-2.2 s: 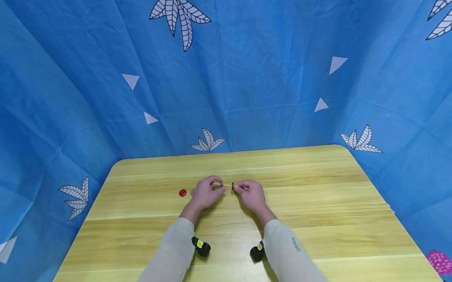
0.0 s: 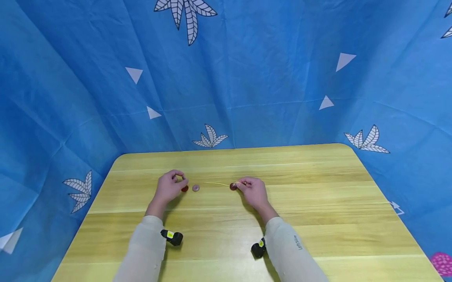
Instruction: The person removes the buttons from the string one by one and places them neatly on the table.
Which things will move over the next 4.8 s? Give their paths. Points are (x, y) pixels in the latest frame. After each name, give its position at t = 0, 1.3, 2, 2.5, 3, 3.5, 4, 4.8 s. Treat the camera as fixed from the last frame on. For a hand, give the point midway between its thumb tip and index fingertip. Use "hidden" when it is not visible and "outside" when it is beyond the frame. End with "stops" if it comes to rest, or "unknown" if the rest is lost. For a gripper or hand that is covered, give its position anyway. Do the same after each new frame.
yellow string: (220, 184) (220, 184) (220, 184) (220, 185) (220, 184) (221, 184) (224, 185) (229, 186)
pale pink button: (184, 180) (174, 188) stops
left hand: (189, 178) (179, 187) (179, 187) (177, 181) (185, 172) (205, 171) (219, 175) (231, 187)

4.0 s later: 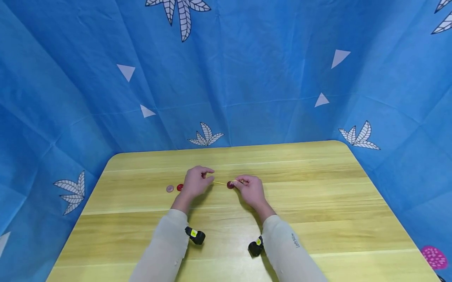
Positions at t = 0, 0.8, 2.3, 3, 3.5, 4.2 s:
yellow string: (220, 183) (226, 184) (229, 180) (227, 181) (225, 181) (220, 181)
dark maroon button: (230, 185) (231, 185) (223, 181) (220, 181) (214, 181) (201, 181)
left hand: (215, 174) (227, 185) (225, 181) (224, 182) (217, 181) (205, 182)

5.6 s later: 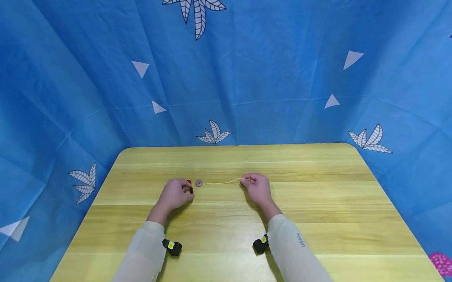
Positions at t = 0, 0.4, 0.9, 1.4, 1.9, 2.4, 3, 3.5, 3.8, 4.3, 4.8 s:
yellow string: (224, 183) (224, 183) (225, 183) (224, 183) (224, 183) (232, 181) (238, 178) (240, 179) (239, 178) (236, 173) (238, 170)
left hand: (196, 192) (200, 194) (202, 193) (201, 193) (205, 186) (224, 174) (236, 177) (240, 182) (239, 179) (237, 172) (239, 169)

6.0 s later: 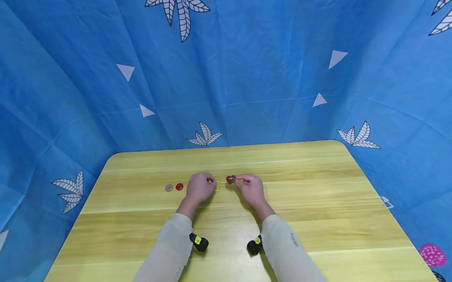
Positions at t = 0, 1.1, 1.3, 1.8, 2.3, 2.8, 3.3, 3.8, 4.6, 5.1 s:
yellow string: (220, 183) (225, 182) (224, 182) (226, 182) (230, 182) (230, 184) (227, 184) (225, 182) (224, 184) (224, 185)
gray-brown button: hidden (220, 183) (221, 183) (221, 184) (231, 185) (232, 187) (228, 187) (221, 183) stops
left hand: (218, 182) (232, 182) (231, 182) (231, 184) (233, 188) (229, 188) (224, 186) (223, 179) (224, 182) (224, 184)

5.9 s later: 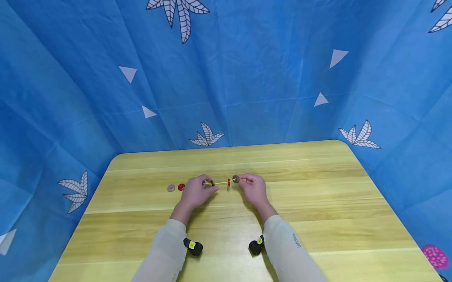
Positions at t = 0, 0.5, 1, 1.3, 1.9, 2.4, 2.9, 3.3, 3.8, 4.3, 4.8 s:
yellow string: (221, 183) (219, 182) (216, 182) (215, 183) (213, 184) (210, 184) (217, 188) stops
gray-brown button: (213, 183) (206, 182) (199, 182) (196, 182) (189, 183) (181, 186) (176, 190) (178, 195) stops
red button: (229, 183) (230, 182) (229, 182) (231, 182) (230, 184) (228, 183) (239, 187) stops
left hand: (217, 184) (210, 183) (204, 183) (201, 183) (196, 184) (188, 186) (182, 190) (184, 197) (184, 196) (185, 196) (186, 190)

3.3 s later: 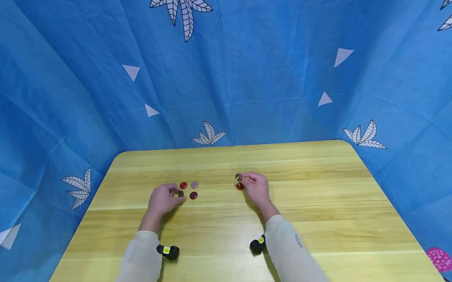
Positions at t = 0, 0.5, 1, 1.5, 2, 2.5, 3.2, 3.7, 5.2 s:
yellow string: (218, 188) (218, 188) (218, 188) (218, 188) (219, 188) (227, 189) (236, 184) (236, 183) (230, 177)
red button: (240, 186) (240, 186) (240, 186) (239, 186) (240, 186) (240, 186) (239, 186) (240, 186) (222, 178)
left hand: (185, 195) (186, 195) (186, 195) (188, 189) (200, 181) (221, 182) (236, 186) (236, 189) (225, 179)

